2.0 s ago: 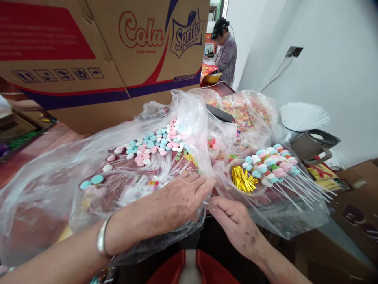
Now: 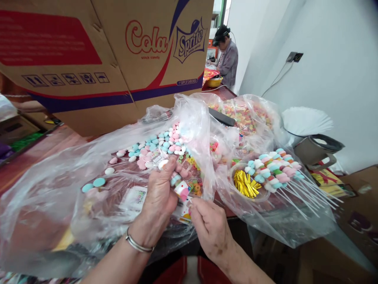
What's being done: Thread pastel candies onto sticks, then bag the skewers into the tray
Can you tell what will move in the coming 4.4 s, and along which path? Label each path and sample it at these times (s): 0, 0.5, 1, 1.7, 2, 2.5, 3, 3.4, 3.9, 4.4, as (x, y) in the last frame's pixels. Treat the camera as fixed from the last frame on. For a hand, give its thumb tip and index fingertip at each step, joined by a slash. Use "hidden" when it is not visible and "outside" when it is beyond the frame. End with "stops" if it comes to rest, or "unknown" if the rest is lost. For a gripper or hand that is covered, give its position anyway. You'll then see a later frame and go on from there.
pastel candy skewer: (175, 181) (174, 171) (178, 162) (185, 167) (160, 185) (187, 211) (187, 208) (187, 205) (192, 208) (192, 210)
clear printed candy sleeve: (175, 181) (176, 174) (177, 160) (184, 166) (159, 185) (187, 211) (186, 209) (186, 207) (191, 210) (192, 212)
left hand: (183, 159)/(179, 161) (188, 161)/(186, 167) (204, 175)/(208, 183) (206, 206)/(209, 215) (200, 209)/(206, 206) (199, 224)/(193, 217) unknown
right hand: (196, 205)/(190, 217) (196, 206)/(198, 221) (196, 201)/(188, 205) (195, 187)/(197, 199) (194, 196)/(193, 200) (203, 218)/(202, 221) (239, 179)/(237, 190) (246, 176)/(241, 176) (249, 172)/(243, 171) (247, 178)/(243, 178)

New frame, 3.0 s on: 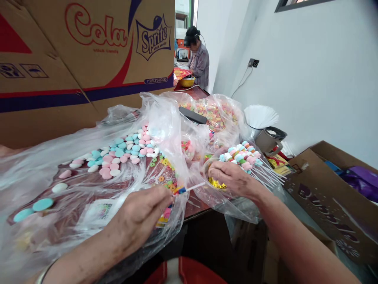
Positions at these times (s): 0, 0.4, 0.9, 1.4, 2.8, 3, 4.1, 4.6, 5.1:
pastel candy skewer: (156, 214) (155, 211) (160, 213) (161, 215) (169, 218) (166, 218) (156, 238) (136, 217) (113, 194)
clear printed candy sleeve: (155, 215) (154, 213) (159, 215) (160, 217) (168, 221) (165, 221) (153, 240) (132, 220) (109, 197)
right hand: (210, 175)/(209, 186) (218, 171)/(215, 171) (220, 166)/(215, 166) (218, 173)/(216, 173) (181, 188)/(183, 180) (181, 189)/(183, 185) (185, 225)/(181, 225) (188, 184)/(184, 190) (166, 172)/(156, 174)

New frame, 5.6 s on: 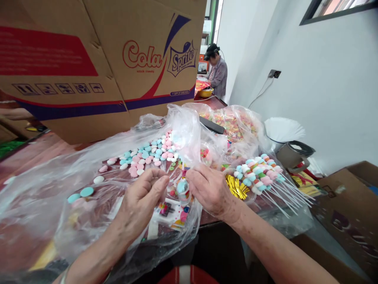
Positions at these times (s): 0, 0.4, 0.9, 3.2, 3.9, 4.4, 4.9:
pastel candy skewer: (181, 189) (176, 201) (167, 175) hidden hidden hidden hidden
clear printed candy sleeve: (181, 189) (176, 201) (167, 175) hidden hidden hidden hidden
clear printed candy sleeve: hidden hidden hidden (161, 216) (171, 208) (184, 206) (192, 207)
left hand: (175, 179)/(173, 181) (132, 162)/(164, 189) (178, 174)/(174, 171) (47, 260)/(46, 250) (167, 200)/(165, 208) (183, 209)/(183, 202) (192, 210)/(189, 217)
right hand: (190, 178)/(186, 181) (183, 184)/(177, 191) (179, 200)/(176, 212) (199, 243)/(192, 236) (203, 232)/(196, 229) (196, 205)/(192, 206) (205, 204)/(212, 221)

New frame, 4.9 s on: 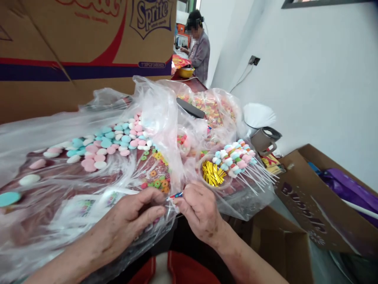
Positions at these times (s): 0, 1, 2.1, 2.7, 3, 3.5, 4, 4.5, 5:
pastel candy skewer with pink end: hidden (237, 167) (191, 211) (186, 227) (182, 238) (172, 240) (169, 238) (173, 240) (172, 240)
clear printed candy sleeve: (164, 204) (161, 199) hidden (168, 235) (145, 283) (160, 252) (161, 244) (165, 246) (164, 246)
left hand: (164, 206)/(161, 214) (164, 193)/(162, 207) unknown
right hand: (178, 200)/(187, 216) (271, 185)/(265, 180) (235, 199)/(225, 201) (226, 209)/(223, 217) (204, 220)/(207, 228) (208, 209)/(213, 217) (201, 210)/(206, 218) (201, 211)/(210, 219) (203, 211)/(210, 219)

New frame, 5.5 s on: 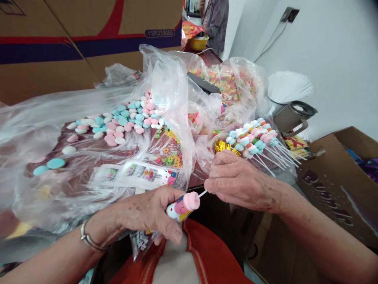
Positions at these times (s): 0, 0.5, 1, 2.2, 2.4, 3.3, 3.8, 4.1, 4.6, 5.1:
pastel candy skewer with pink end: (177, 210) (169, 216) (171, 196) (159, 206) (159, 211) hidden hidden hidden (180, 224) (156, 194)
clear printed candy sleeve: (170, 215) (168, 218) (169, 200) (156, 208) (156, 214) hidden hidden hidden (183, 219) (156, 196)
left hand: (185, 246)/(182, 222) (199, 193)/(196, 206) (183, 165)/(180, 187) (186, 183)/(175, 204) (189, 188)/(175, 205) unknown
right hand: (210, 189)/(215, 197) (193, 187)/(192, 183) (181, 185)/(182, 157) (197, 179)/(187, 173) (190, 196)/(178, 182) (228, 154)/(228, 155) (231, 148)/(231, 149) (226, 149)/(227, 151) (216, 146)/(214, 150) (230, 133)/(228, 138)

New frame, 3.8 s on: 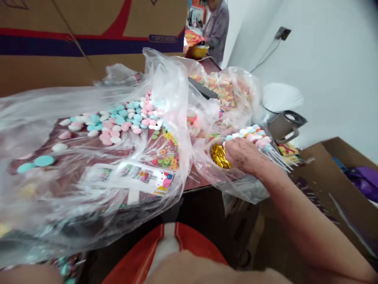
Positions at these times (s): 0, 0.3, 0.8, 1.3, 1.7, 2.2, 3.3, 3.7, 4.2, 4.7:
pastel candy skewer with pink end: hidden hidden (181, 224) (157, 193) (166, 188) (166, 188) (182, 187) (176, 183) (155, 200) hidden
clear printed candy sleeve: hidden hidden (184, 219) (157, 195) (165, 190) (165, 190) (181, 189) (176, 185) (153, 202) hidden
right hand: (231, 152)/(231, 153) (227, 153)/(227, 155) (217, 150)/(215, 153) (231, 137)/(229, 142) (231, 146)/(226, 149) (236, 148)/(231, 150) (196, 164)/(197, 175) (194, 164)/(191, 172) (190, 190)/(177, 195) (189, 155)/(187, 161)

